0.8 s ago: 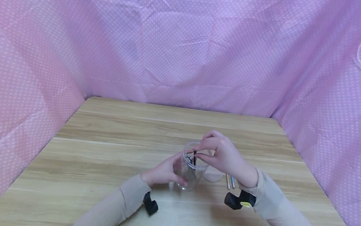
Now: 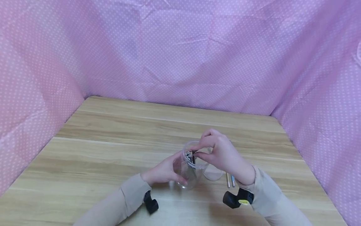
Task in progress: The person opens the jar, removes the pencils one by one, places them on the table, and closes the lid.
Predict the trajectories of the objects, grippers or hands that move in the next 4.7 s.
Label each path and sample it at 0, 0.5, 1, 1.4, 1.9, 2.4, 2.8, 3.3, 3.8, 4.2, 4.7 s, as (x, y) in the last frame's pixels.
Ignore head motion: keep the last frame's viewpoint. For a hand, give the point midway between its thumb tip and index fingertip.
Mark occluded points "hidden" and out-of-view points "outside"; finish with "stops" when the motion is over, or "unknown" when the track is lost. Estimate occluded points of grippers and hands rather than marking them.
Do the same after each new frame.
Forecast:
black pencil with eraser: (193, 164) (195, 162) (195, 155) (201, 149) (202, 145) (202, 149) (206, 146) (210, 138) (209, 135) (214, 131) (220, 135)
right hand: (192, 153) (193, 151) (197, 136) (207, 125) (209, 122) (207, 127) (215, 118) (223, 109) (224, 109) (226, 113) (230, 114)

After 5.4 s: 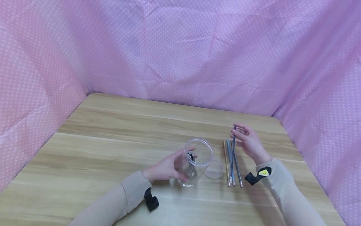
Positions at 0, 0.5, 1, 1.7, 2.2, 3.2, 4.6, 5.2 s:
black pencil with eraser: (232, 156) (242, 157) (246, 157) (244, 162) (244, 165) (243, 164) (245, 154) (245, 154)
right hand: (233, 128) (241, 132) (244, 136) (239, 143) (236, 144) (236, 145) (213, 138) (210, 143)

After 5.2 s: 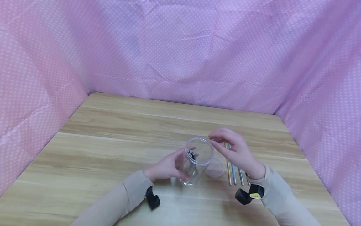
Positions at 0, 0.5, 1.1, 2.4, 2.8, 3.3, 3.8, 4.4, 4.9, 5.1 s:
right hand: (210, 142) (204, 146) (196, 157) (198, 162) (198, 165) (202, 163) (197, 154) (195, 152) (196, 149) (196, 144)

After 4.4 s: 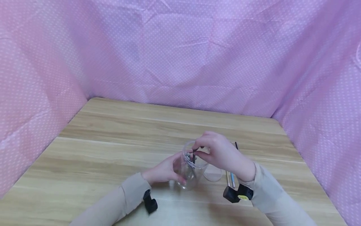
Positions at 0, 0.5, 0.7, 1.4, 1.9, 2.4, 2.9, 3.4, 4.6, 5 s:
dark blue striped pencil: (193, 162) (194, 161) (194, 160) (201, 153) (198, 154) (201, 145) (206, 138) (210, 136) (227, 146) (231, 153)
right hand: (193, 155) (194, 152) (195, 147) (202, 129) (198, 133) (207, 123) (219, 113) (225, 113) (232, 121) (234, 130)

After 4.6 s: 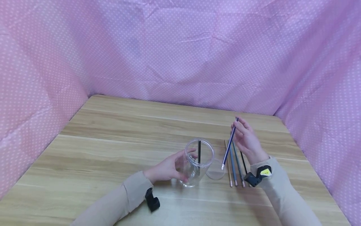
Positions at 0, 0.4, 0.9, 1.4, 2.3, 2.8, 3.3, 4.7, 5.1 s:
dark blue striped pencil: (230, 144) (233, 151) (250, 157) (255, 163) (253, 163) (251, 162) (251, 163) hidden (243, 147)
right hand: (234, 119) (236, 127) (246, 135) (248, 142) (243, 145) (243, 144) (243, 144) (209, 136) (203, 144)

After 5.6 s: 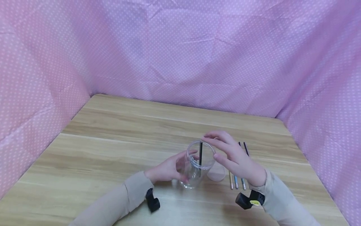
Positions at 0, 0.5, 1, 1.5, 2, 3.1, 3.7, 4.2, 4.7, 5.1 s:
black striped pencil: (200, 158) (200, 158) (200, 158) (201, 162) (200, 165) (200, 164) (196, 164) (198, 159) (202, 151) (203, 149)
right hand: (206, 147) (205, 148) (201, 149) (203, 154) (199, 160) (197, 160) (195, 156) (198, 145) (206, 130) (209, 124)

